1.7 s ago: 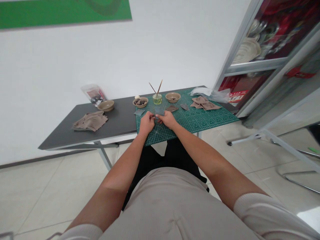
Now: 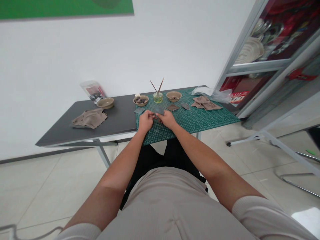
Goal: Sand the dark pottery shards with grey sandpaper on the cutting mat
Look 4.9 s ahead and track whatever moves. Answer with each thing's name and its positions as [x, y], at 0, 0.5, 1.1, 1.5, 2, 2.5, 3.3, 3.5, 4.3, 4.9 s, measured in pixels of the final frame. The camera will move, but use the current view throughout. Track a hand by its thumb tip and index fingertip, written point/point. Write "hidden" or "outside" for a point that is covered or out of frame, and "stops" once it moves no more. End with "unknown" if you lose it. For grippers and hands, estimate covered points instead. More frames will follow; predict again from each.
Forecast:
grey sandpaper sheet: [159, 111] [160, 111] [160, 110] [159, 109] [165, 107] [161, 110] [160, 112] [159, 113] [161, 112] [162, 112]

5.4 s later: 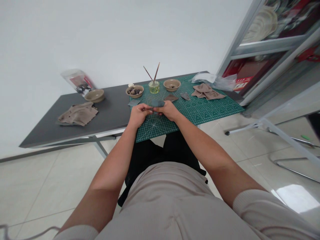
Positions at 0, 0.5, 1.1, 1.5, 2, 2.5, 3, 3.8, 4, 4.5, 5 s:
grey sandpaper sheet: [158, 104] [160, 101] [160, 103] [157, 103] [157, 103] [156, 103] [156, 103] [155, 113] stops
small dark pottery shard: [151, 109] [150, 106] [152, 107] [151, 109] [150, 109] [151, 110] [151, 111] [146, 104] [143, 104] [153, 109] [157, 114]
left hand: [152, 112]/[151, 110] [152, 110]/[150, 105] [153, 111]/[152, 109] [150, 111]/[153, 113] [149, 112]/[151, 111] [150, 112]/[152, 112] [150, 112]/[152, 112] [146, 105]/[144, 102] [144, 105]/[141, 103] [154, 109]/[151, 109] [154, 116]/[156, 113]
right hand: [151, 109]/[155, 109] [154, 105]/[157, 104] [153, 106]/[156, 107] [150, 110]/[154, 108] [150, 110]/[154, 109] [150, 108]/[154, 110] [150, 109]/[154, 110] [158, 114]/[153, 109] [159, 111]/[154, 101] [154, 112]/[151, 110] [156, 116]/[155, 116]

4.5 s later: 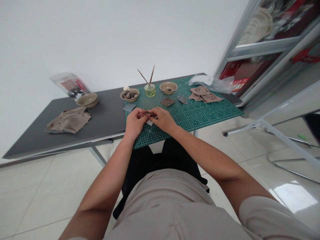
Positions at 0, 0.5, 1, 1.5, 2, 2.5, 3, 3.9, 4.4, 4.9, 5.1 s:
small dark pottery shard: [150, 114] [154, 118] [155, 119] [154, 116] [152, 118] [152, 119] [154, 119] [154, 120] [153, 120] [156, 121] [152, 120]
left hand: [150, 114]/[147, 113] [150, 121]/[153, 118] [150, 123]/[153, 115] stops
right hand: [150, 117]/[147, 115] [153, 121]/[152, 120] [153, 121]/[152, 121] [153, 119]/[152, 120] [152, 120]/[152, 121] [151, 121]/[151, 122] [153, 122]/[152, 122] [152, 122]/[153, 124] [153, 123]/[153, 124] [154, 123]/[155, 124] [151, 122]/[151, 123]

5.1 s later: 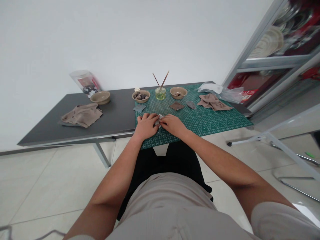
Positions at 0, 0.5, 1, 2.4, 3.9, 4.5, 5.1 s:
small dark pottery shard: [161, 122] [163, 119] [165, 118] [165, 117] [160, 116] [163, 116] [163, 117]
left hand: [158, 124]/[160, 117] [157, 123]/[158, 114] [159, 122]/[157, 118] [156, 122]/[155, 118] stops
right hand: [159, 124]/[159, 125] [162, 121]/[161, 122] [163, 120]/[163, 121] [164, 120]/[162, 120] stops

